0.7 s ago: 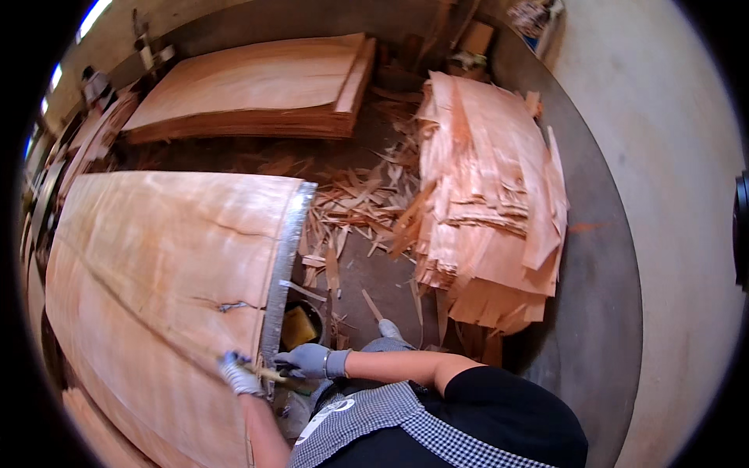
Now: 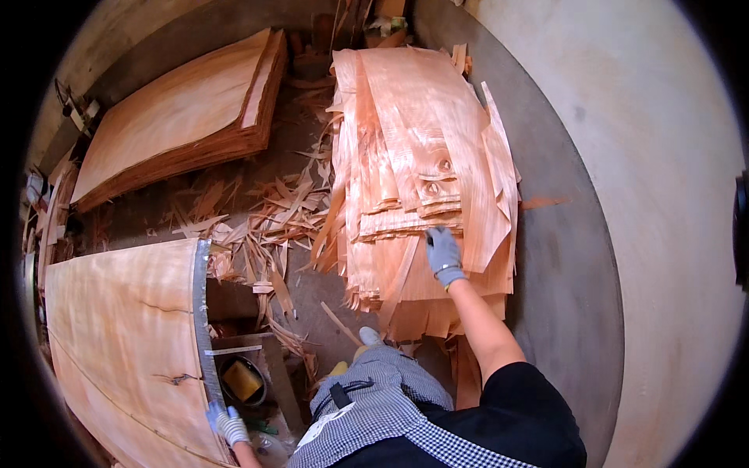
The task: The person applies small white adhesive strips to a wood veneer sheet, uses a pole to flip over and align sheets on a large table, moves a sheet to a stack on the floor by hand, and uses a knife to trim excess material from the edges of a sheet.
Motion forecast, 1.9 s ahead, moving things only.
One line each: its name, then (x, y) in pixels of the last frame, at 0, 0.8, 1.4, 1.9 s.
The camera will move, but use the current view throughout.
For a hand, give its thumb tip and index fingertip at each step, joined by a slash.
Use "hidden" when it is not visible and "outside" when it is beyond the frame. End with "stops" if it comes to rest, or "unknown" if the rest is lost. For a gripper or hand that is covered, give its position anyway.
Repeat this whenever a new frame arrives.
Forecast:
wide veneer strip with a knot: (412, 135) (418, 136) (408, 167) (396, 168)
left hand: (229, 412)/(214, 404) (308, 366)/(305, 356) (340, 332)/(340, 323) (322, 372)/(321, 366)
right hand: (425, 240)/(427, 232) (392, 228)/(396, 232) (431, 271)/(432, 276) (502, 223)/(504, 220)

